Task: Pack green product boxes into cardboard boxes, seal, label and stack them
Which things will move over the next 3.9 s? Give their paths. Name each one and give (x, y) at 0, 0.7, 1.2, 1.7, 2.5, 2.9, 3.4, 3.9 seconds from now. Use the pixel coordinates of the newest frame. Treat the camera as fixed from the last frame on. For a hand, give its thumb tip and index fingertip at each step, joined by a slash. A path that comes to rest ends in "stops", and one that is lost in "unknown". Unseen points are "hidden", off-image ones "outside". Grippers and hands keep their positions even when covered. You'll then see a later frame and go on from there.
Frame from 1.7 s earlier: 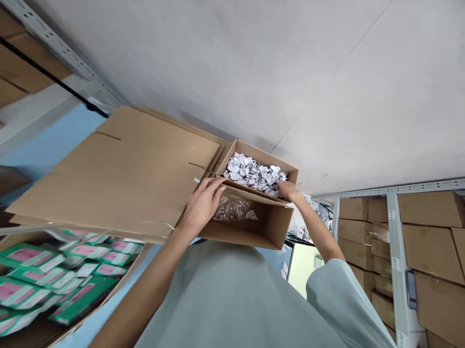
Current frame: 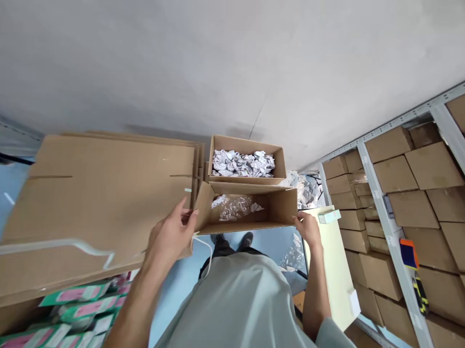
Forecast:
open cardboard shipping box: (247, 207) (321, 249) (343, 279) (354, 272) (359, 263) stops
green product box: (329, 217) (329, 217) (329, 217) (329, 217) (329, 217) (354, 226) (400, 244) (395, 276)
left hand: (195, 211)/(190, 198) (321, 231)/(313, 218) (349, 256)/(344, 244) (358, 243)/(354, 235) (330, 226)/(325, 210) unknown
right hand: (294, 216)/(294, 224) (360, 295)/(355, 301) (378, 334)/(368, 338) (379, 317)/(371, 320) (391, 302)/(383, 313) (393, 303)/(384, 311) (428, 283)/(434, 286) (402, 294)/(403, 291)

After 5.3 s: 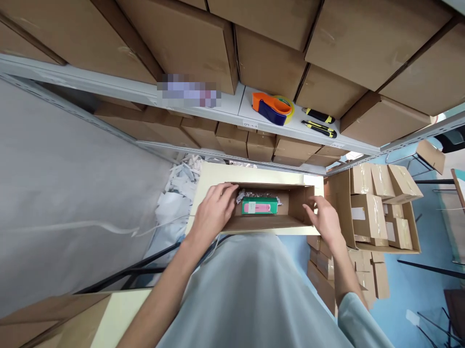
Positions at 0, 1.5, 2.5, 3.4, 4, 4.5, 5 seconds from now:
open cardboard shipping box: (270, 207) outside outside outside outside outside outside
left hand: (231, 199)/(238, 186) outside outside outside outside outside outside
right hand: (305, 204)/(307, 201) (203, 294)/(222, 290) outside outside outside outside outside

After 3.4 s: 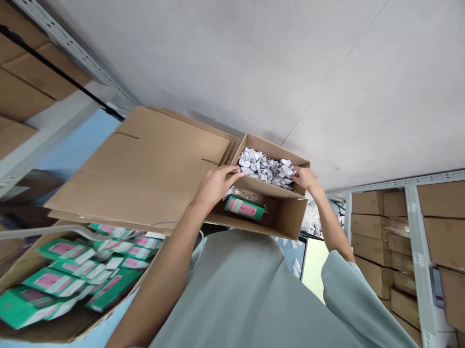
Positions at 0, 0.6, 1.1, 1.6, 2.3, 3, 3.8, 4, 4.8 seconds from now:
crumpled paper ball: (292, 174) (242, 200) (228, 202) stops
crumpled paper ball: hidden hidden hidden (287, 169) (287, 199) (262, 255) stops
crumpled paper ball: hidden hidden hidden hidden hidden (290, 173) (327, 186) (297, 202) (266, 237)
left hand: (242, 173)/(242, 169) (242, 175)/(243, 172) (241, 175)/(242, 172) (242, 174)/(242, 170) (243, 173)/(244, 170) (242, 174)/(242, 170) (242, 175)/(242, 171) (241, 176)/(241, 172) (213, 211)/(211, 204)
right hand: (294, 176)/(291, 173) (270, 220)/(262, 201) (293, 175)/(292, 168) (285, 174)/(286, 169) (291, 208)/(291, 196) (290, 178)/(290, 170) (323, 193)/(331, 184) (294, 211)/(298, 199) (291, 231)/(293, 238)

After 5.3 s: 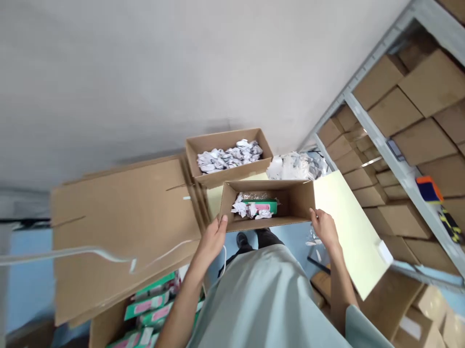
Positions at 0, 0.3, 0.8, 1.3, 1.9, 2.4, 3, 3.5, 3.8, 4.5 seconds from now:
open cardboard shipping box: (267, 204) (323, 221) (392, 229) (395, 214) (390, 211) (391, 210) (389, 209) (397, 207) (387, 210) (386, 210)
left hand: (226, 215)/(230, 214) (277, 209)/(277, 209) (345, 203)/(338, 202) (358, 193)/(352, 192) (361, 204)/(357, 202) (363, 216)/(373, 198) (362, 208)/(361, 193) (357, 200)/(380, 187) (358, 200)/(359, 198) (361, 197)/(358, 191)
right hand: (309, 209)/(309, 221) (352, 244)/(348, 260) (401, 261)/(388, 273) (399, 248)/(391, 252) (400, 247)/(390, 245) (395, 246)/(391, 243) (381, 232)/(376, 234) (383, 228)/(401, 232) (383, 232)/(380, 235) (388, 234)/(387, 236)

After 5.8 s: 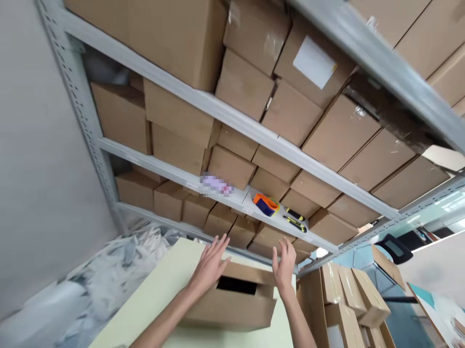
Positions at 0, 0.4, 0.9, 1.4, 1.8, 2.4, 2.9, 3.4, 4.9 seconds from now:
orange and blue tape dispenser: (265, 204) (260, 203) (261, 203) (250, 245) (246, 275) (218, 302) (238, 302) (244, 311) outside
left hand: (226, 255)/(231, 238) (256, 215)/(261, 206) (246, 237)/(252, 227) (233, 265)/(237, 258) (225, 303)/(231, 293) (197, 303)/(210, 282) (202, 313)/(218, 313) (194, 333)/(217, 323) (194, 345)/outside
right hand: (276, 250)/(277, 242) (263, 208)/(265, 204) (263, 209)/(265, 202) (246, 256)/(245, 250) (237, 297)/(233, 288) (215, 338)/(215, 326) (244, 324)/(236, 326) (253, 328)/(246, 342) outside

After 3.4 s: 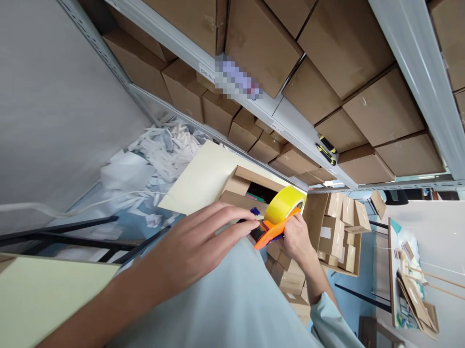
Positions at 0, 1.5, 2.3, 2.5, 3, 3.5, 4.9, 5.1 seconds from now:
orange and blue tape dispenser: (278, 218) (257, 236) (301, 198) (295, 194) (301, 181) (288, 187) (276, 193) (275, 194)
left hand: (239, 230)/(261, 229) (233, 225)/(233, 231) (222, 184)/(221, 191) (221, 179)/(218, 186) (223, 170)/(221, 179) (225, 166)/(219, 173) (229, 179)/(224, 180) (234, 180)/(228, 182)
right hand: (279, 226)/(274, 233) (251, 255)/(272, 249) (300, 206)/(309, 209) (294, 202)/(302, 205) (299, 188)/(308, 194) (288, 190)/(295, 197) (275, 200)/(285, 203) (275, 200)/(283, 202)

